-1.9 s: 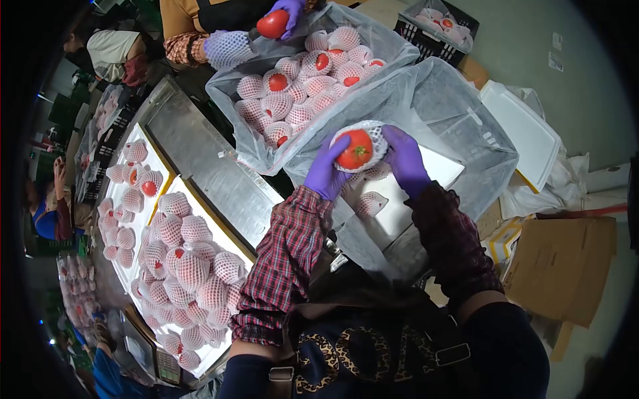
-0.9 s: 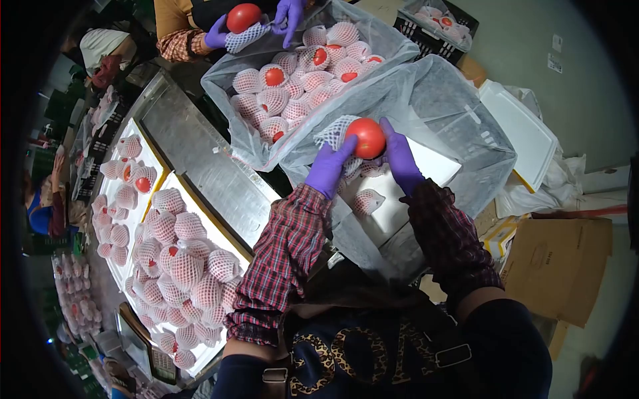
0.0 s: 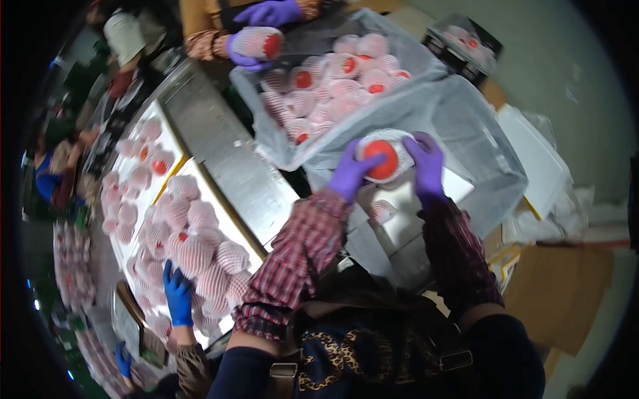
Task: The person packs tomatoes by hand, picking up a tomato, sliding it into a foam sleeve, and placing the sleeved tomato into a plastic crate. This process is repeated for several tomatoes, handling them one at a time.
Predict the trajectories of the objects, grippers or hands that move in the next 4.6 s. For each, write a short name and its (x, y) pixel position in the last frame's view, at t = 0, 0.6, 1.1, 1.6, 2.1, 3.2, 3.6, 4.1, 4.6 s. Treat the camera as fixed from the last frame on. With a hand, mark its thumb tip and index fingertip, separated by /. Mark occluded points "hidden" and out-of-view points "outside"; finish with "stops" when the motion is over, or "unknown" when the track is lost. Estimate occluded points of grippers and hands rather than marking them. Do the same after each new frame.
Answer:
red tomato: (381, 160) (178, 209) (194, 254) stops
white foam net sleeve: (395, 152) (172, 204) (195, 256) stops
red tomato: (381, 211) (376, 184) (370, 160) (372, 150) (368, 153) (388, 149) (404, 141) (374, 156) (367, 160)
white foam net sleeve: (381, 211) (376, 184) (370, 160) (378, 148) (389, 166) (379, 170) (369, 147) (390, 174) (375, 165)
left hand: (379, 153)/(375, 140) (177, 222)/(160, 207) (168, 278)/(144, 261) (362, 143)/(359, 133) (344, 135)/(376, 140) (382, 154)/(374, 144) (373, 151)/(362, 140) (352, 139)/(379, 142) (371, 158)/(353, 136)
right hand: (398, 151)/(397, 144) (378, 216)/(378, 202) (368, 172)/(373, 145) (374, 159)/(385, 131) (394, 153)/(388, 142) (406, 137)/(401, 131) (410, 133)/(406, 125) (384, 172)/(380, 148) (404, 138)/(396, 134)

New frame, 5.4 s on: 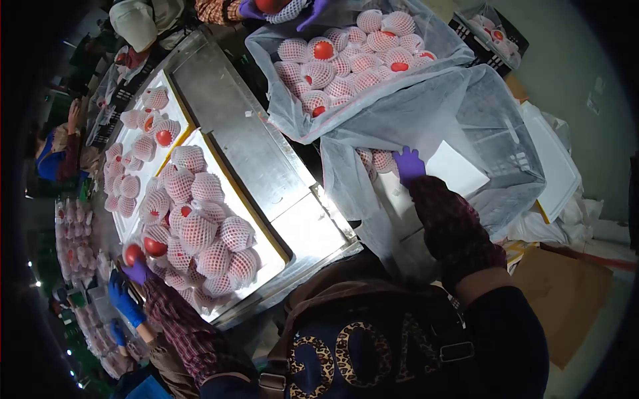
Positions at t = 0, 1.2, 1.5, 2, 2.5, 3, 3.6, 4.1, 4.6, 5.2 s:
red tomato: (384, 161) (407, 131) (417, 135) (433, 125) (421, 132) (429, 126) (429, 138) (436, 133) (435, 124) (409, 132)
white foam net sleeve: (384, 161) (412, 128) (431, 148) (394, 143) (396, 125) (400, 143) (403, 147) (403, 146) (404, 149) (416, 159)
left hand: (129, 261)/(115, 258) (411, 134)/(403, 121) (399, 121)/(418, 124) (393, 129)/(397, 130) (426, 151)/(409, 122) (406, 130)/(410, 127) (416, 141)/(415, 131) (415, 142)/(413, 130) (402, 132)/(406, 129) (391, 120)/(415, 122)
right hand: (397, 171)/(395, 153) (427, 131)/(426, 116) (433, 132)/(428, 122) (436, 126)/(430, 111) (442, 122)/(424, 136) (415, 140)/(432, 107) (451, 120)/(434, 117) (438, 124)/(433, 113) (447, 121)/(439, 104) (423, 142)/(415, 134)

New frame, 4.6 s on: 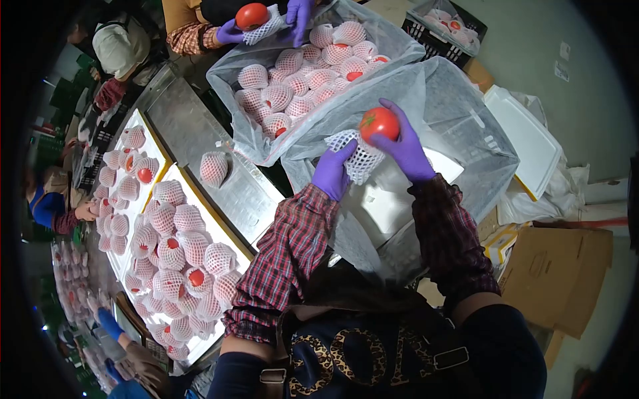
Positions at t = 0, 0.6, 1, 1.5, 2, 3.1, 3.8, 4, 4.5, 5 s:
red tomato: (379, 126) (358, 138) (362, 148) (139, 221) (148, 210) hidden hidden hidden hidden hidden
white foam net sleeve: (356, 156) (369, 163) (367, 152) (138, 217) (147, 208) hidden hidden hidden hidden hidden
red tomato: hidden hidden hidden hidden hidden hidden (350, 130) (351, 137) (356, 144) (357, 136)
white foam net sleeve: hidden hidden hidden hidden hidden hidden (350, 130) (351, 135) (376, 147) (336, 135)
left hand: (353, 139)/(358, 135) (335, 130)/(362, 128) (369, 152)/(351, 130) (149, 224)/(128, 213) (167, 219)/(149, 207) (148, 266)/(128, 262) (324, 128)/(340, 125) (319, 125)/(351, 130) (338, 139)/(355, 137) (329, 134)/(340, 133)
right hand: (391, 120)/(385, 105) (377, 145)/(369, 138) (385, 129)/(383, 128) (344, 181)/(342, 181) (346, 183)/(345, 181) (361, 198)/(359, 176) (351, 161)/(354, 111) (358, 156)/(353, 126) (378, 131)/(371, 126) (351, 155)/(357, 115)

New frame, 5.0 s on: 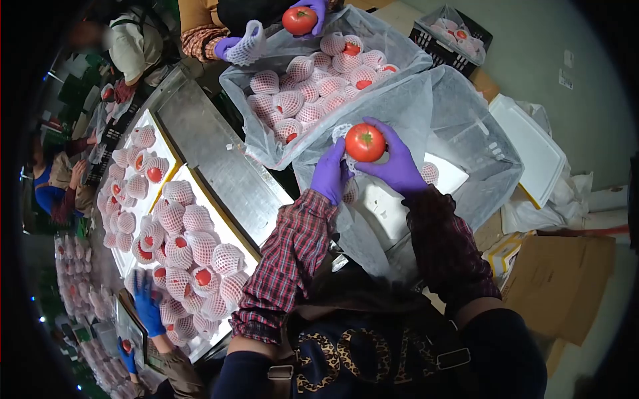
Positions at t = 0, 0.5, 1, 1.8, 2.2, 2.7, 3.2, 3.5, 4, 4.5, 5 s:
red tomato: (365, 143) (363, 150) (344, 154) (184, 333) stops
white foam net sleeve: (344, 142) (365, 164) (346, 152) (185, 334) stops
red tomato: (428, 173) (428, 173) (428, 173) (420, 200) (415, 214) (350, 133) (366, 153) (355, 142) (369, 134) (361, 154) (367, 141)
white foam net sleeve: (428, 173) (428, 173) (428, 173) (420, 200) (415, 214) (349, 132) (386, 142) (349, 163) (339, 135) (374, 161) (369, 137)
left hand: (341, 139)/(350, 139) (355, 143)/(363, 137) (358, 149)/(353, 140) (353, 144)/(364, 144) (356, 146)/(370, 147) (341, 138)/(347, 129) (346, 145)/(364, 141) (328, 137)/(347, 131) (339, 145)/(339, 136) (342, 153)/(357, 144) (351, 139)/(358, 139)
right hand: (361, 161)/(368, 122) (381, 138)/(377, 129) (368, 156)/(374, 132) (412, 177)/(415, 173) (408, 208)/(405, 203) (364, 137)/(370, 119) (387, 135)/(379, 127) (379, 146)/(379, 120) (371, 149)/(372, 114) (368, 160)/(362, 137) (363, 157)/(369, 122)

